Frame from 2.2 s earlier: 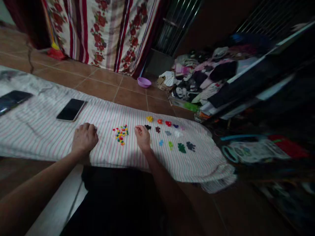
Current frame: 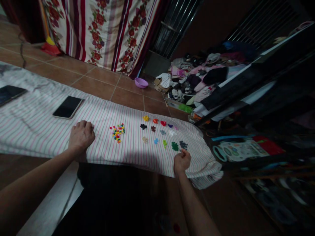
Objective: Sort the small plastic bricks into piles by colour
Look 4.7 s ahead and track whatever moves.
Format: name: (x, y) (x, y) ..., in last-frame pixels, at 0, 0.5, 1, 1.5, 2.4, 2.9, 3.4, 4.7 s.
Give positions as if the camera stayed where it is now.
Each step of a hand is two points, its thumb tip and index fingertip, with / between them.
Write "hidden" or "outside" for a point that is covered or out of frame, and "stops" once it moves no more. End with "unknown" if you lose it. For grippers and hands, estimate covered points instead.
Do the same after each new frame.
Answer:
small orange brick: hidden hidden hidden hidden (122, 136) (122, 138) (121, 139) (141, 130)
right hand: (182, 155)/(181, 150) (154, 150)/(153, 147) (121, 140)/(118, 137) (119, 140)/(118, 136) (126, 138)/(121, 137) (122, 140)/(120, 139) (122, 141)/(121, 141) (141, 133)/(140, 130)

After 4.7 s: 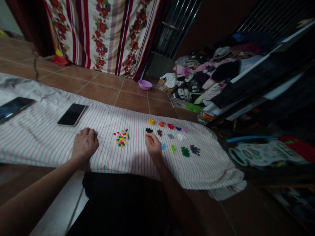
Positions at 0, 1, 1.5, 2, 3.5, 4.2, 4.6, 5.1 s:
small orange brick: (146, 135) (164, 123) (163, 123) hidden hidden hidden hidden hidden
small dark green brick: hidden hidden hidden hidden (133, 135) (146, 139) (187, 154) (190, 154)
right hand: (146, 138)/(145, 135) (165, 124)/(163, 124) (165, 123)/(162, 123) (140, 129)/(136, 128) (133, 136)/(132, 135) (146, 141)/(145, 138) (188, 155)/(188, 152) (193, 156)/(192, 153)

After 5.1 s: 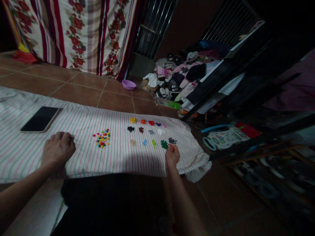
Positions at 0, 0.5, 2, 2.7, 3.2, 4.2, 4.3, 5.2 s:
left hand: (72, 140)/(70, 139) (71, 140)/(70, 139) (70, 139)/(71, 138) (97, 149)/(94, 134) (115, 135)/(117, 129) (105, 139)/(104, 130) (106, 138)/(107, 130) (102, 145)/(104, 134)
right hand: (170, 147)/(169, 145) (169, 147)/(168, 144) (118, 146)/(113, 143) (118, 138)/(115, 133) (120, 137)/(118, 133) (114, 142)/(106, 137) (116, 141)/(108, 136) (116, 141)/(110, 141)

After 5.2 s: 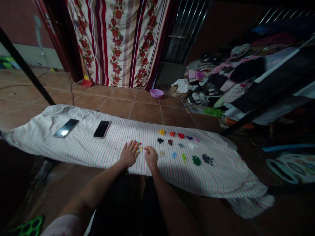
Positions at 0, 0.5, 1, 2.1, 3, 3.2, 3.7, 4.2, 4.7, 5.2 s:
left hand: (137, 153)/(138, 144) (134, 157)/(136, 148) (131, 151)/(132, 144) stops
right hand: (148, 151)/(143, 150) (144, 152)/(137, 147) (143, 152)/(136, 147) (140, 144)/(134, 142) (144, 153)/(138, 147) (144, 156)/(138, 151) (141, 153)/(138, 150) (139, 154)/(136, 150) (137, 154)/(134, 151) (139, 156)/(136, 153)

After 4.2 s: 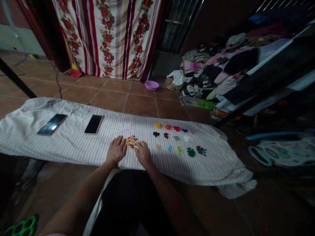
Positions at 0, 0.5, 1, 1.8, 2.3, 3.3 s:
small dark green brick: (133, 147) (133, 146) (134, 147) (188, 155) (193, 149) hidden
right hand: (135, 148)/(133, 145) (133, 148)/(130, 145) (135, 150)/(132, 147) (191, 157)/(189, 155) (194, 151)/(191, 150) (140, 149)/(138, 149)

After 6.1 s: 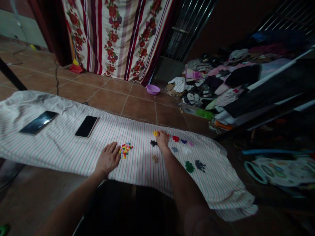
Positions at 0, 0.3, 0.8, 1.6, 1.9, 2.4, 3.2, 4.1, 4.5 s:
small yellow brick: hidden hidden hidden (129, 152) (132, 151) (137, 145) (159, 131) hidden hidden
right hand: (159, 134)/(156, 132) (159, 135)/(156, 132) (134, 146)/(130, 144) (131, 152)/(129, 151) (134, 152)/(132, 150) (138, 147)/(135, 145) (160, 132)/(158, 132) (140, 145)/(135, 143) (129, 148)/(126, 144)

